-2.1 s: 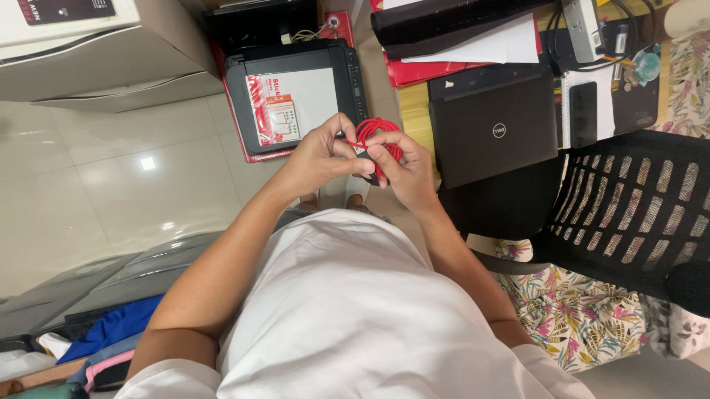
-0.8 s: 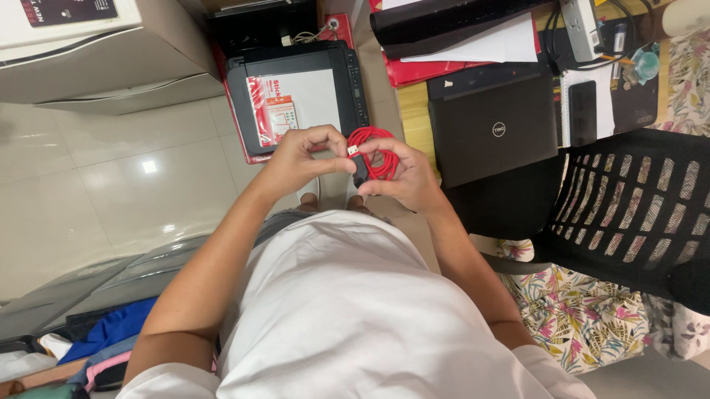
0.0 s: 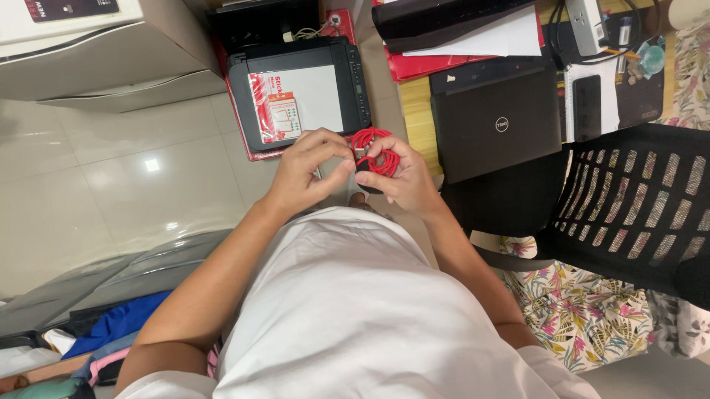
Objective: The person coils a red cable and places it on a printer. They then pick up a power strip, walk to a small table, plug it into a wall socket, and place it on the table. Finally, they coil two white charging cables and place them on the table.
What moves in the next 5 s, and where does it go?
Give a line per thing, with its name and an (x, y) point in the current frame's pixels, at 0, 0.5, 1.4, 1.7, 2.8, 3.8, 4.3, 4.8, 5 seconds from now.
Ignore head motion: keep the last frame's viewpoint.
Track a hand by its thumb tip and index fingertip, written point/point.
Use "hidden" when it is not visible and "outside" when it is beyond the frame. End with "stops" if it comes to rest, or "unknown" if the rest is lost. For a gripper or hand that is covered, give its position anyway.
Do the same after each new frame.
black mouse with red cable: (373, 162) (372, 163) (366, 154) (366, 152) (328, 150) (333, 102) (337, 97) (340, 97) (347, 96)
left hand: (351, 165)/(348, 157) (359, 157)/(351, 152) (297, 77)/(300, 88) (282, 75)/(287, 87) (331, 164)/(339, 144) (319, 87)/(324, 88) (320, 88)/(324, 94) (334, 99)/(321, 91) (305, 106)/(270, 94)
right hand: (360, 176)/(371, 158) (357, 177)/(370, 168) (361, 160)/(378, 160) (364, 151)/(381, 155) (383, 50)/(380, 28) (329, 32)/(325, 31) (333, 86)/(333, 86) (337, 87)/(336, 87) (341, 88)/(343, 88)

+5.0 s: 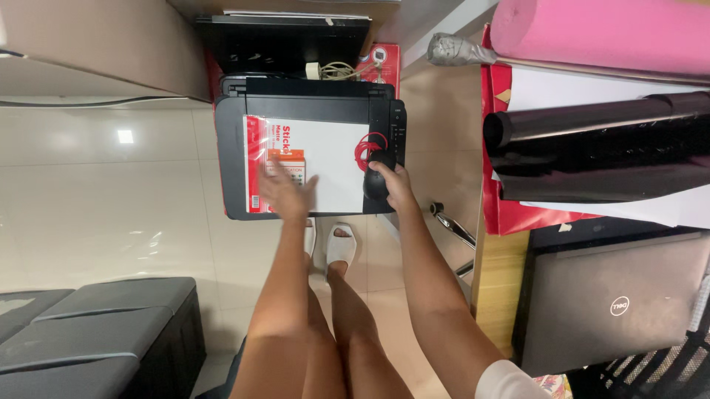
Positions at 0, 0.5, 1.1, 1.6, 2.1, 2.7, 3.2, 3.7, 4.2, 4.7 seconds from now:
black mouse with red cable: (377, 175) (372, 177) (370, 177) (349, 170) (376, 168) (358, 154) (365, 154) stops
sticker paper pack with orange flashcard box: (307, 165) (303, 167) (302, 175) (216, 213) (218, 216) (224, 210) (250, 221) (353, 327) (706, 254) (692, 119)
left hand: (316, 179)/(269, 156) (292, 187)/(238, 174) (289, 195)/(254, 185) (209, 242)/(185, 231) (214, 247)/(187, 237) (218, 242)/(191, 235) (231, 265)/(204, 254) outside (606, 322)/(556, 237) (627, 137)/(591, 88)
right hand: (373, 165)/(374, 163) (366, 165)/(368, 164) (364, 166)/(367, 164) (344, 160)/(351, 154) (369, 159)/(379, 149) (342, 158)/(346, 139) (323, 193)/(346, 165) (414, 263)/(414, 236) outside outside

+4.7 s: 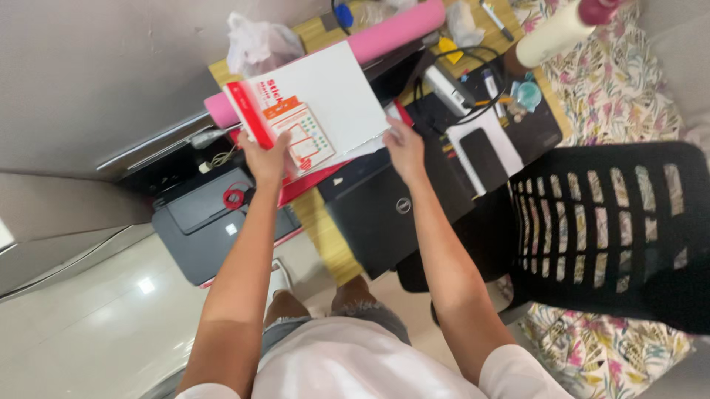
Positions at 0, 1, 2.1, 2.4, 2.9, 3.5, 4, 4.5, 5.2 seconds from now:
sticker paper pack with orange flashcard box: (311, 111) (291, 112) stops
white and gray power strip with black cord: (446, 90) (444, 91) (446, 114) (441, 143) (445, 149) (434, 162) (449, 186) (452, 186) (467, 162)
left hand: (286, 134)/(253, 126) (442, 82)/(402, 96) (446, 113)/(443, 95) (438, 153)/(438, 132) (440, 173)/(442, 120) (427, 150)/(450, 150) (450, 183)/(462, 174) (439, 205)/(451, 171) (462, 182)/(463, 140)
right hand: (385, 134)/(388, 117) (485, 109)/(504, 101) (487, 94)/(499, 79) (503, 71)/(505, 69) (645, 74)/(616, 76) (635, 177)/(616, 190) (477, 190)/(471, 181) (458, 114)/(456, 98) (594, 136)/(592, 135)

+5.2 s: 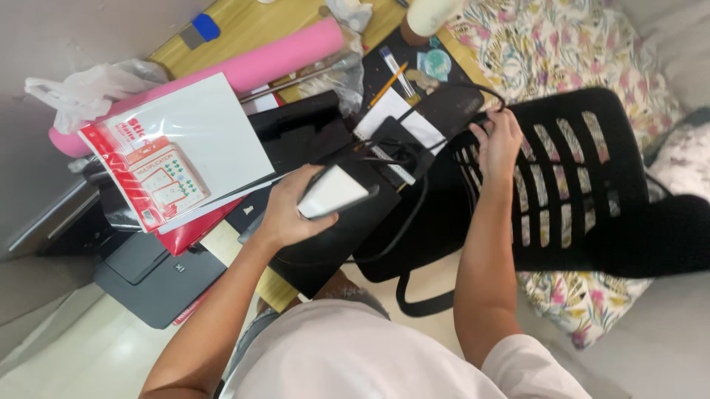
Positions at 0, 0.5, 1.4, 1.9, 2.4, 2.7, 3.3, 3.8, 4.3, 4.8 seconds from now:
white and gray power strip with black cord: (335, 193) (382, 368) outside outside outside outside outside outside outside outside
left hand: (334, 215)/(325, 170) (378, 353)/(396, 324) outside outside outside outside outside outside outside outside
right hand: (494, 112)/(491, 111) (499, 286)/(516, 266) outside outside outside outside outside outside outside outside

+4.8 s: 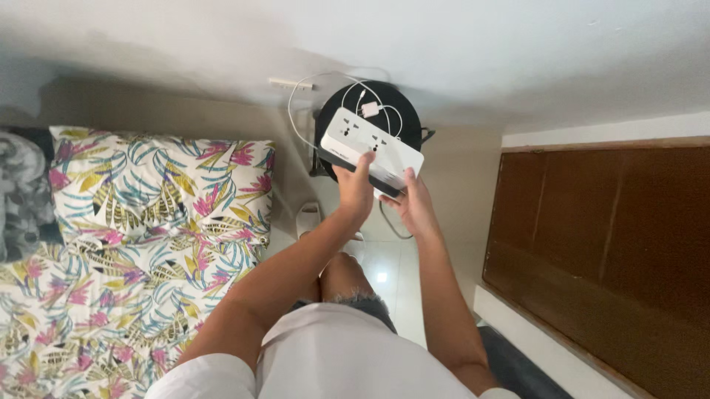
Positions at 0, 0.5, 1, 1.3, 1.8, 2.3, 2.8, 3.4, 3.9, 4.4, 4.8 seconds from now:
white and gray power strip with black cord: (371, 151) (412, 116) (383, 129) (371, 147) (404, 116) (382, 105) (431, 166) (512, 108) (513, 98) (338, 135) (328, 158)
round black stool table: (369, 124) (365, 136) (349, 151) (331, 166) stops
white charger with long white cable: (353, 145) (353, 145) (353, 145) (353, 145) (321, 171) (318, 183) stops
left hand: (370, 155)/(347, 144) (328, 153)/(315, 146) (311, 172)/(308, 173) (284, 185)/(267, 180) (322, 140)/(297, 106) (317, 142)/(295, 120) (329, 59)/(347, 56) (181, 98)/(189, 97) (41, 78)/(45, 73) (174, 87)/(156, 76) (195, 88)/(178, 78)
right hand: (411, 166)/(395, 166) (443, 123)/(434, 119) (410, 131)/(399, 130) (402, 145)/(390, 144) (439, 127)/(423, 127) (429, 92)/(409, 90) (465, 120)/(442, 99) (574, 120)/(561, 100) (560, 135)/(553, 108) (376, 136)/(382, 128) (358, 154)/(365, 149)

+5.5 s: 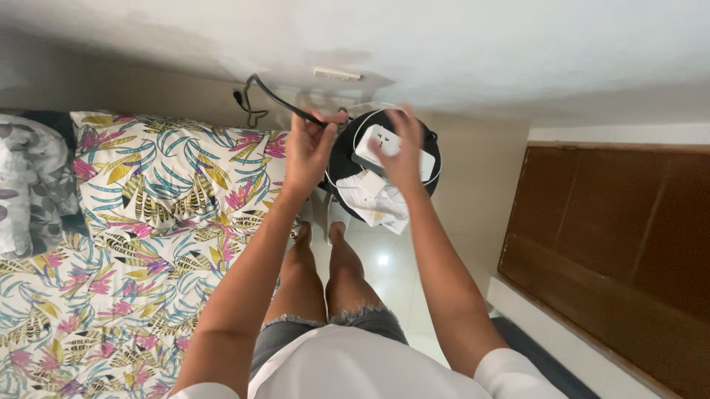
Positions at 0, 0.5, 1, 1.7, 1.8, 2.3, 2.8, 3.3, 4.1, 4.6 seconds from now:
white and gray power strip with black cord: (393, 154) (393, 154) (393, 154) (393, 154) (393, 154) (393, 154) (393, 154) (392, 139) (404, 117) (405, 114)
left hand: (332, 125)/(322, 116) (197, 121)/(206, 116) (135, 120)/(146, 102) (158, 89)/(166, 72) (198, 99)/(203, 84) (246, 167)/(250, 155) (300, 121)/(282, 90) (318, 94)/(312, 93) (324, 87)/(328, 91) (322, 88)/(326, 91)
right hand: (372, 142)/(389, 114) (405, 76)/(408, 102) (397, 72)/(385, 82) (294, 91)/(293, 86) (271, 81)/(277, 72) (319, 84)/(308, 90) (359, 96)/(350, 96) (393, 162)/(405, 116) (405, 146)/(420, 112) (403, 144)/(417, 108)

